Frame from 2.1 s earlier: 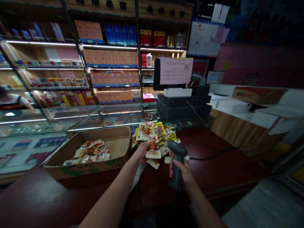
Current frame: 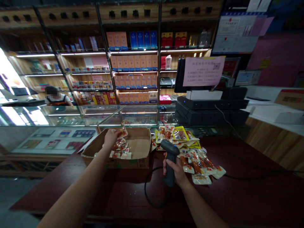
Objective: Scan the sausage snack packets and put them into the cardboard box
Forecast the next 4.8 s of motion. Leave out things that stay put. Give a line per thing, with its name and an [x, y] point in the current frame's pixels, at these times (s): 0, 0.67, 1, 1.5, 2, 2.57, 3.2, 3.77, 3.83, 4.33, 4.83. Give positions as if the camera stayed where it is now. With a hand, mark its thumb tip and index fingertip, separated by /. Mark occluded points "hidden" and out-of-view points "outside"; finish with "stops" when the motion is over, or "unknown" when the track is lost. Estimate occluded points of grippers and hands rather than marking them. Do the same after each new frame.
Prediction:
dark gray barcode scanner: [171, 160] [169, 162] [169, 162] [167, 164] [170, 161] [169, 161] [203, 170] [223, 182] [219, 181] [173, 161] [171, 161]
sausage snack packet: hidden [142, 145] [141, 136] [147, 148] [145, 145] [145, 146] [174, 156] [193, 162] [192, 162] hidden hidden
right hand: [167, 159]/[166, 155] [165, 161]/[163, 158] [164, 162]/[162, 158] [162, 164]/[161, 159] [165, 161]/[164, 157] [165, 161]/[163, 158] [197, 166]/[195, 169] [215, 177]/[212, 183] [211, 176]/[209, 182] [169, 160]/[167, 156] [167, 161]/[166, 157]

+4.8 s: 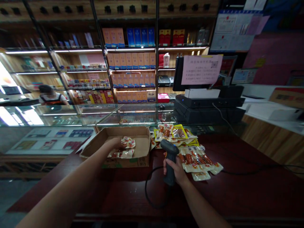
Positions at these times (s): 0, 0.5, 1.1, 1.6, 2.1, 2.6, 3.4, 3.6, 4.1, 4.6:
dark gray barcode scanner: [171, 159] [172, 160] [171, 163] [174, 151] [174, 151] [205, 169] [216, 181] [201, 175] [171, 161] [170, 161]
sausage snack packet: [125, 143] [138, 138] [141, 136] [143, 137] [143, 137] [167, 140] [184, 159] [186, 160] hidden hidden
left hand: [127, 145]/[122, 142] [137, 141]/[133, 138] [145, 139]/[140, 141] [147, 140]/[142, 143] [147, 141]/[142, 144] [163, 142]/[160, 145] [175, 151]/[173, 154] [155, 143]/[153, 145] [131, 150]/[130, 146] unknown
right hand: [167, 159]/[165, 155] [167, 159]/[166, 156] [167, 163]/[164, 158] [169, 152]/[168, 151] [170, 150]/[168, 149] [200, 167]/[196, 166] [210, 179]/[207, 184] [196, 175]/[192, 175] [167, 159]/[165, 155] [167, 161]/[165, 157]

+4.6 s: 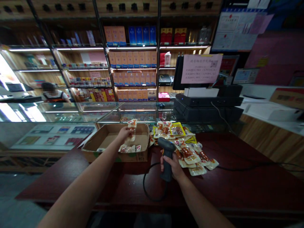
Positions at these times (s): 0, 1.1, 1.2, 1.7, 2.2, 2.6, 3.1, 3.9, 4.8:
dark gray barcode scanner: [168, 156] [169, 155] [170, 155] [177, 153] [204, 160] [191, 161] [168, 150] [165, 152] [166, 153]
sausage snack packet: hidden [143, 136] [142, 136] [150, 137] [169, 149] [175, 153] hidden hidden hidden
sausage snack packet: hidden hidden hidden hidden hidden hidden hidden [127, 133] [143, 144]
right hand: [164, 155]/[162, 152] [165, 155]/[164, 153] [166, 155]/[164, 153] [174, 149]/[172, 147] [199, 157]/[195, 159] [187, 159]/[184, 160] [165, 149]/[164, 151] [162, 152]/[159, 149] [163, 153]/[161, 151]

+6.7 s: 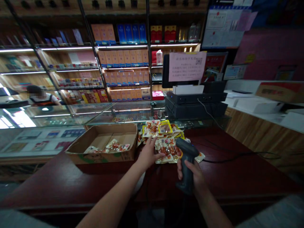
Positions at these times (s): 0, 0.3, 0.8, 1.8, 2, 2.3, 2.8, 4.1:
dark gray barcode scanner: [188, 161] [156, 152] [152, 151] [160, 168] [161, 169] [161, 168] [176, 161] [143, 162]
sausage snack packet: [121, 148] [121, 148] [123, 138] [132, 158] [132, 158] [132, 158] [157, 152] hidden
sausage snack packet: [94, 150] [94, 150] [94, 150] [94, 150] [94, 150] [94, 150] [94, 150] [104, 150]
left hand: [162, 153]/[158, 137] [119, 142]/[123, 136] [122, 142]/[122, 139] [135, 151]/[138, 155] [135, 151]/[138, 156] [136, 152]/[137, 157] [157, 147]/[157, 150] [99, 146]/[96, 143]
right hand: [184, 160]/[181, 158] [152, 152]/[151, 149] [148, 152]/[148, 149] [154, 166]/[155, 165] [153, 167]/[155, 166] [155, 166]/[156, 165] [169, 158]/[170, 159] [136, 159]/[139, 158]

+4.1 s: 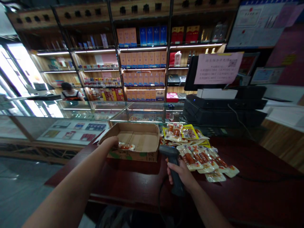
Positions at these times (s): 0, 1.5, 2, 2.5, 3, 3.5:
dark gray barcode scanner: [173, 166] [175, 161] [219, 170] [238, 180] [210, 176] [174, 166]
sausage snack packet: [125, 146] [154, 141] [187, 152] hidden hidden hidden
left hand: [124, 143]/[121, 139] [154, 138]/[151, 140] [182, 146]/[178, 148] [193, 141]/[188, 139] [169, 137]/[169, 136] [144, 153]/[146, 152]
right hand: [167, 162]/[167, 161] [168, 158]/[167, 156] [211, 164]/[209, 166] [228, 173]/[226, 178] [203, 171]/[200, 170] [168, 162]/[167, 159]

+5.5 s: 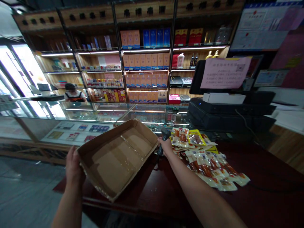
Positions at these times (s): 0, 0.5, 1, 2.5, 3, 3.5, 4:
dark gray barcode scanner: [163, 139] [204, 181] [228, 184] [164, 150] [172, 152] [212, 171] [208, 178]
shallow cardboard box: hidden hidden [130, 150] [129, 144] [127, 138] stops
sausage snack packet: hidden [163, 146] [163, 146] [163, 146] [163, 146] [163, 137] [165, 144]
right hand: [157, 139]/[159, 137] [195, 177]/[189, 169] [222, 187]/[216, 185] [163, 146]/[162, 146] [169, 149]/[169, 148] [205, 171]/[201, 165] [204, 177]/[198, 171]

